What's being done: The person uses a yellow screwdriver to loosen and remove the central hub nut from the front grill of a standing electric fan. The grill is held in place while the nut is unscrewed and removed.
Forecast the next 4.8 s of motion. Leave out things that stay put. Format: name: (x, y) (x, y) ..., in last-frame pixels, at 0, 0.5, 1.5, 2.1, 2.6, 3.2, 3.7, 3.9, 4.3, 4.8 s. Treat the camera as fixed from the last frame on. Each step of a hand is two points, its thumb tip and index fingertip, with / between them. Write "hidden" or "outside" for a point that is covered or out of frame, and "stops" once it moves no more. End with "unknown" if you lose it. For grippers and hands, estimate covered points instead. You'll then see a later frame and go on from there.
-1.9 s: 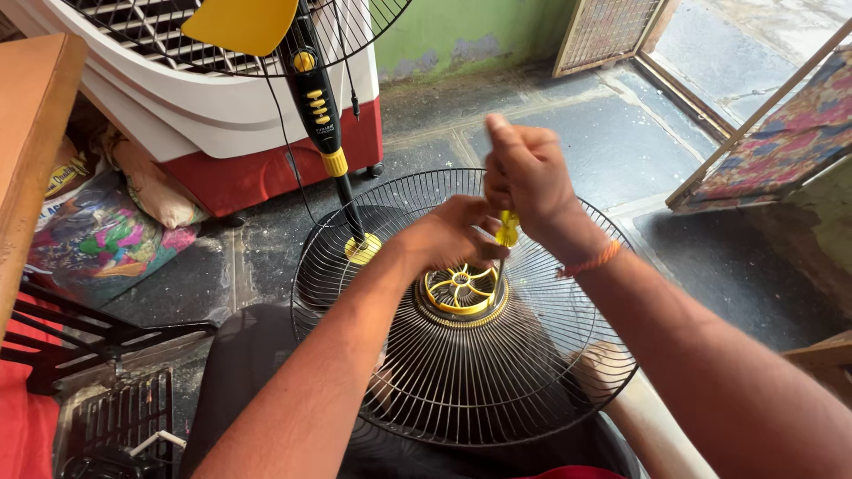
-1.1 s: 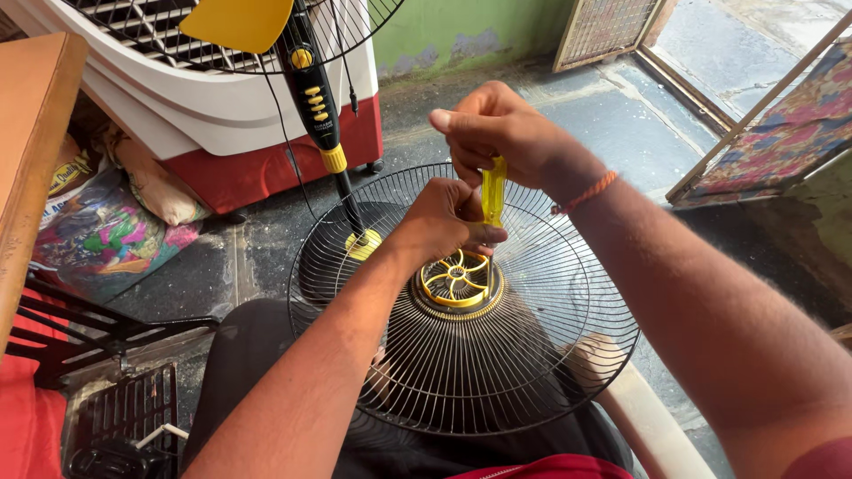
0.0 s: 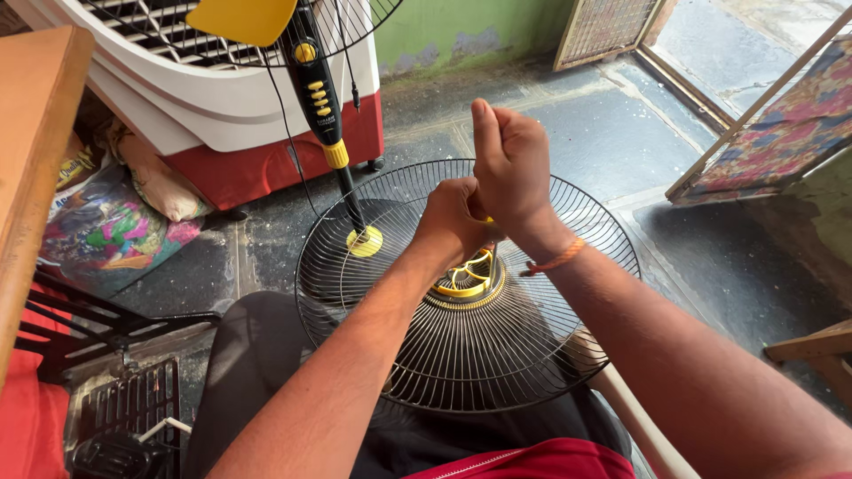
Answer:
yellow-handled screwdriver: (489, 221) (601, 188) (793, 162) (606, 207) (592, 208) (603, 194) (535, 208) (530, 215) stops
black wire fan grill with yellow hub: (463, 277) (460, 273) (448, 262) (465, 284) (458, 278) (481, 283) (472, 278) stops
left hand: (506, 233)/(487, 221) (463, 301)/(460, 242) (452, 294)/(461, 225) (479, 278)/(473, 230) (499, 282)/(446, 239) (485, 310)/(498, 257) (473, 314)/(506, 258) stops
right hand: (475, 105)/(481, 154) (660, 91)/(663, 115) (760, 147)/(757, 157) (662, 152)/(660, 142) (631, 170)/(634, 143) (647, 149)/(647, 121) (558, 133)/(553, 143) (553, 141)/(550, 152) (551, 140)/(554, 160) (549, 142)/(547, 161)

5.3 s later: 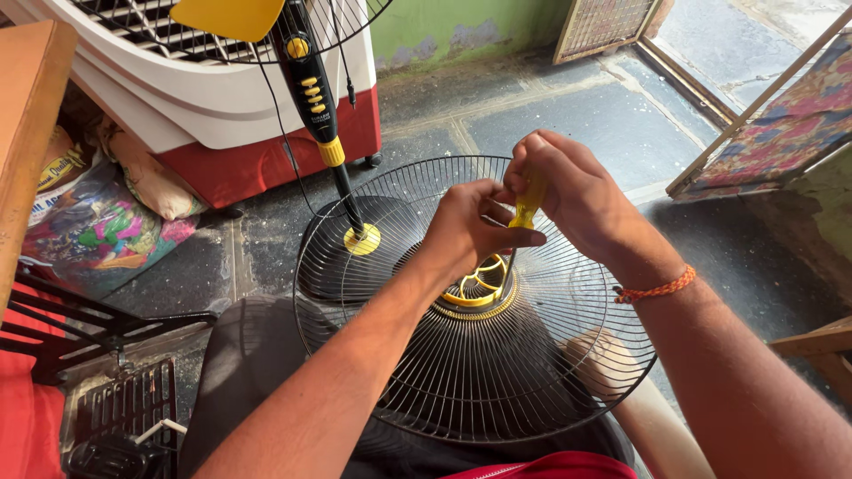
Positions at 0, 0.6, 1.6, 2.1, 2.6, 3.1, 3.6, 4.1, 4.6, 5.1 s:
yellow-handled screwdriver: (522, 220) (522, 232) (515, 235) (525, 225) (514, 240) (504, 237) (501, 240) (491, 250) (530, 226) (511, 218)
left hand: (541, 242)/(518, 215) (522, 252)/(527, 231) (511, 255)/(524, 217) (522, 240)/(513, 219) (504, 248)/(508, 237) (516, 279)/(498, 273) (505, 284)/(490, 281) (502, 288)/(497, 277) (495, 311)/(484, 246) (487, 295)/(471, 229)
right hand: (539, 135)/(518, 165) (518, 136)/(510, 185) (488, 155)/(523, 193) (526, 98)/(523, 149) (474, 171)/(521, 201) (497, 115)/(500, 166) (459, 166)/(504, 201) (445, 147)/(482, 195) (544, 99)/(545, 151) (474, 181)/(496, 172)

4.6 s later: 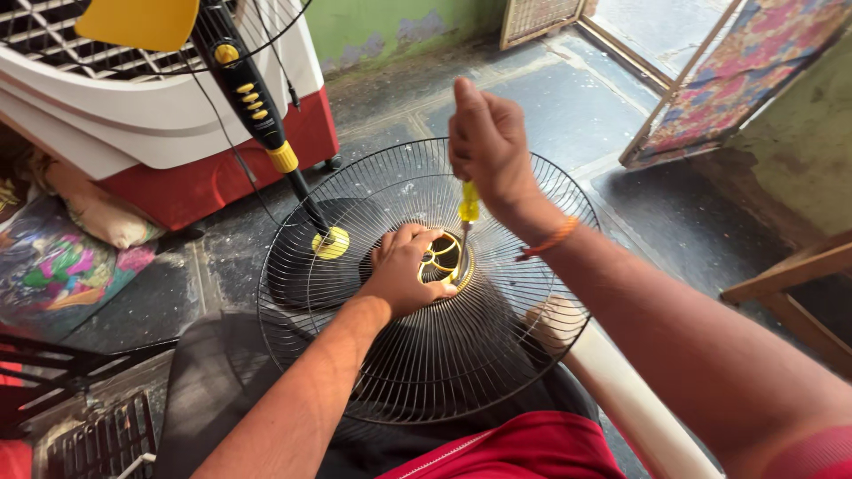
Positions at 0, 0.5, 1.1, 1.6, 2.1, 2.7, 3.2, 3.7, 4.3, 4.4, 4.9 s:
yellow-handled screwdriver: (469, 209) (450, 202) (464, 200) (449, 207) (454, 200) (453, 206) (454, 207) (455, 207) (467, 228) (454, 224) (437, 218)
left hand: (454, 297)/(439, 235) (445, 283)/(424, 219) (443, 286)/(447, 232) (441, 282)/(444, 231) (443, 283)/(444, 231) (450, 298)/(447, 237) stops
right hand: (466, 85)/(475, 134) (410, 169)/(432, 159) (471, 197)/(448, 168) (428, 197)/(449, 173) (469, 197)/(451, 179) (437, 194)/(452, 176) (436, 195)/(453, 178) (467, 201)/(444, 181) (436, 249)/(424, 213) (422, 225)/(438, 230) (403, 131)/(428, 165)

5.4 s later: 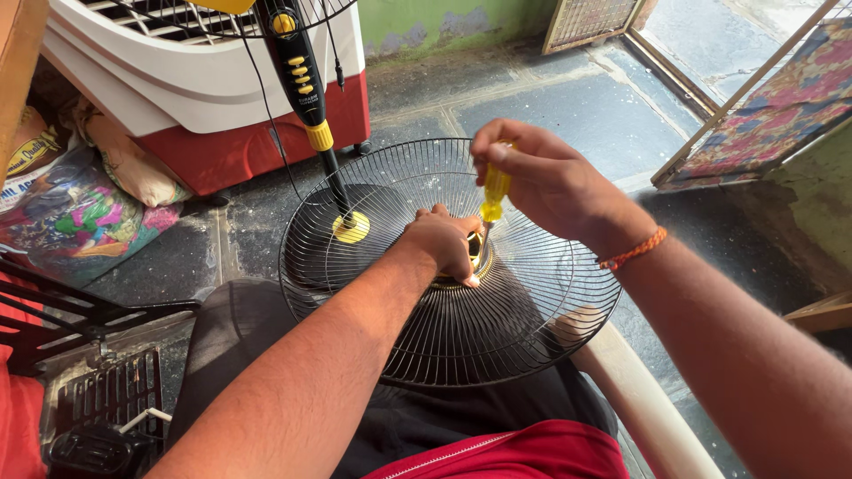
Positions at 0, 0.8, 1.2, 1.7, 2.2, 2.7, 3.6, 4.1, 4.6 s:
yellow-handled screwdriver: (491, 206) (489, 213) (495, 212) (499, 208) (504, 201) (478, 215) (493, 202) (488, 207) (466, 205)
left hand: (477, 289)/(478, 227) (477, 288)/(474, 220) (477, 289)/(476, 228) (477, 288)/(477, 229) (476, 290)/(474, 229) (472, 288)/(475, 225) (474, 290)/(476, 226) (472, 281)/(478, 222) (444, 275)/(470, 221)
right hand: (495, 148)/(476, 156) (489, 193)/(505, 176) (496, 180)/(493, 153) (518, 142)/(488, 155) (501, 160)/(500, 172) (458, 138)/(467, 175) (495, 209)/(487, 185) (478, 196)/(504, 181) (484, 200)/(469, 185)

